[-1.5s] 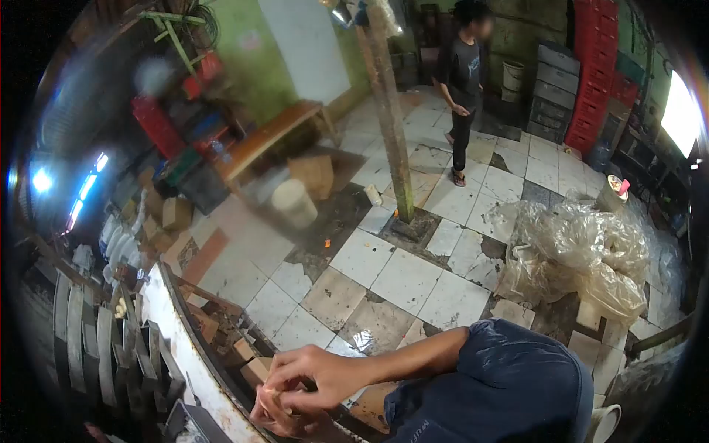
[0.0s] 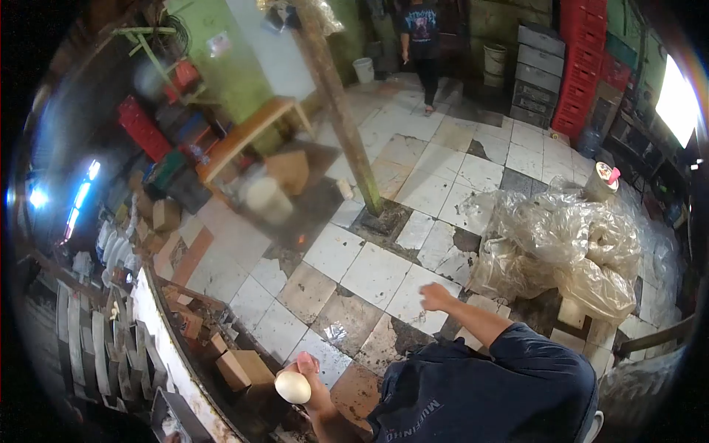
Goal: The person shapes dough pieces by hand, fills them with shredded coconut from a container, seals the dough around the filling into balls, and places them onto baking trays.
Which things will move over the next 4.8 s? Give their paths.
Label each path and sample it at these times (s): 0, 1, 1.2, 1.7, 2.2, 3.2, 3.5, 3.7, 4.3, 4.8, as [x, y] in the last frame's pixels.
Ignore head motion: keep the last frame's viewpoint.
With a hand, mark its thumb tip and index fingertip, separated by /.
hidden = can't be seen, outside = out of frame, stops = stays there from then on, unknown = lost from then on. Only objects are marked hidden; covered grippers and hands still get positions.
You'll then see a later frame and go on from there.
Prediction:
pale dough ball: [292, 387] [332, 413] [334, 441] hidden hidden hidden hidden hidden hidden hidden
pale dough ball: hidden hidden hidden hidden hidden hidden hidden hidden outside [169, 434]
left hand: [296, 351]/[312, 369] [331, 373]/[339, 378] [334, 405]/[342, 408] outside unknown
right hand: [423, 302]/[422, 295] [389, 319]/[388, 317] [340, 377]/[335, 372] outside unknown

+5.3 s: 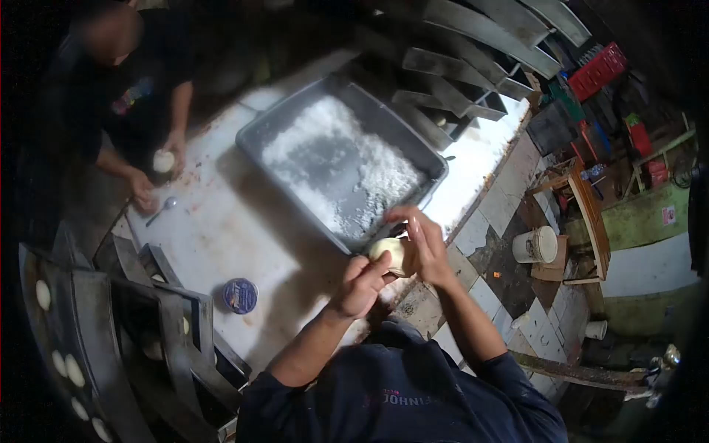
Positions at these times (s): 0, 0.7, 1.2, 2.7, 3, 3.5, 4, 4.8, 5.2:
pale dough ball: [390, 256] [306, 216] [351, 186] outside outside hidden outside [82, 333] [84, 321]
left hand: [387, 253]/[401, 245] [304, 220]/[303, 198] [338, 185]/[346, 174] outside outside unknown
right hand: [410, 212]/[395, 212] [385, 169]/[388, 169] [378, 195]/[366, 175] outside outside unknown

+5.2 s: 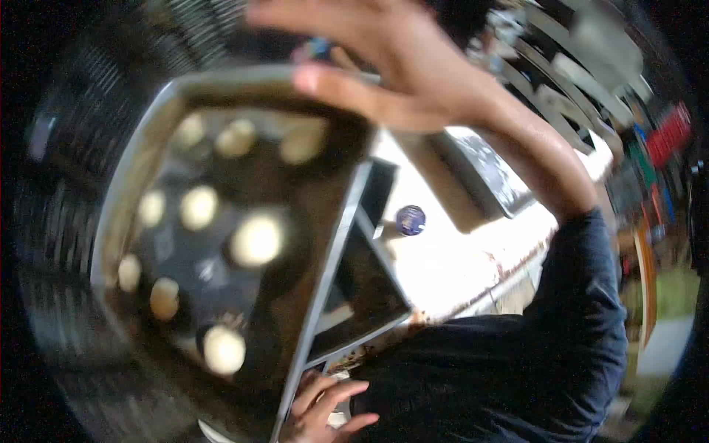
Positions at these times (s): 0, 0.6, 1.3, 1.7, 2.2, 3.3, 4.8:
pale dough ball: hidden hidden hidden hidden hidden [158, 343] [555, 203]
left hand: [375, 415]/[361, 386] [362, 404]/[353, 369] [351, 414]/[340, 382] [334, 430]/[330, 403] outside [155, 350]/[154, 339] [564, 201]/[561, 201]
right hand: [316, 85]/[283, 18] [494, 172]/[490, 165] [474, 165]/[476, 167] [476, 92]/[473, 88] [231, 174]/[213, 174] [556, 413]/[568, 390] [565, 181]/[547, 180]

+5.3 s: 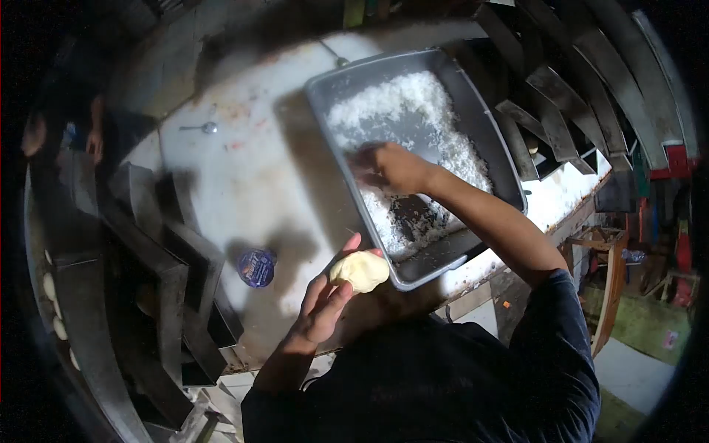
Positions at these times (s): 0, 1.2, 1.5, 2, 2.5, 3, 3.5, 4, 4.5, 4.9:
pale dough ball: [359, 271] [343, 286] [357, 276] [359, 252] [403, 222] [477, 281] outside outside outside outside
left hand: [350, 283]/[360, 239] [330, 295]/[333, 253] [340, 287]/[352, 244] [343, 262]/[351, 221] [408, 225]/[424, 206] [494, 306]/[504, 273] outside outside outside outside
right hand: [362, 177]/[351, 167] [403, 163]/[394, 150] [398, 170]/[385, 153] [409, 170]/[397, 161] [442, 275]/[441, 230] [512, 305]/[504, 288] outside outside outside outside

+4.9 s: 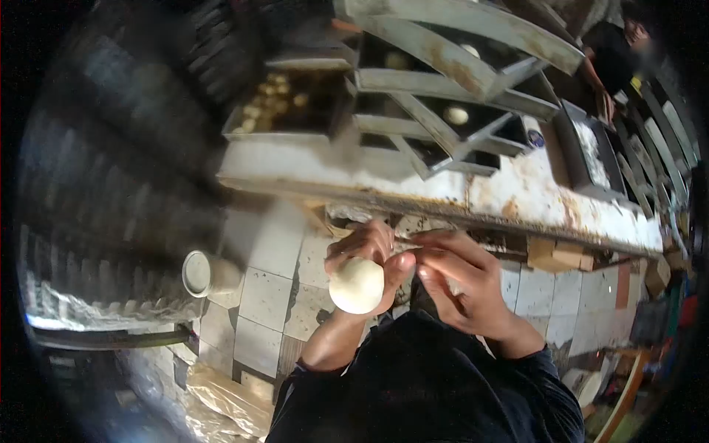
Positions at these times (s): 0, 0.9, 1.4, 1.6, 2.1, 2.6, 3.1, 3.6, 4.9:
pale dough ball: [357, 285] outside [469, 10] stops
pale dough ball: hidden hidden [262, 116] [262, 116] [269, 95] [604, 256] [638, 254] [605, 160] [576, 138]
left hand: [415, 252]/[387, 264] [539, 108]/[526, 67] [402, 124]/[414, 106] [282, 123]/[279, 120] [277, 101]/[271, 93] [585, 277]/[606, 223] [637, 264]/[637, 253] [599, 157]/[601, 165] [572, 138]/[566, 139]
right hand: [425, 267]/[417, 252] outside outside [567, 40]/[579, 41] [623, 178]/[622, 156] [585, 262]/[599, 247] [639, 253]/[633, 251] [606, 155]/[601, 155] [571, 166]/[570, 163]

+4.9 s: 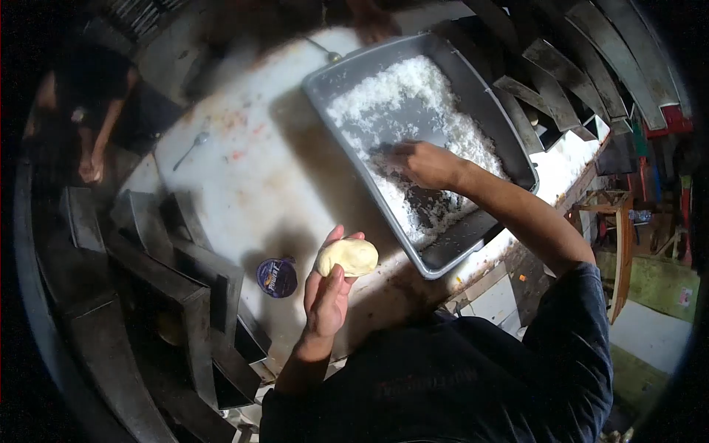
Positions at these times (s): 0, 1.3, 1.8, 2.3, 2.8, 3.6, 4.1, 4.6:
pale dough ball: [347, 258] [466, 324] outside outside outside hidden hidden hidden
left hand: [338, 264]/[339, 225] [470, 333]/[468, 293] outside outside outside outside outside [136, 347]/[134, 348]
right hand: [405, 169]/[400, 161] [492, 312]/[483, 301] outside outside outside unknown

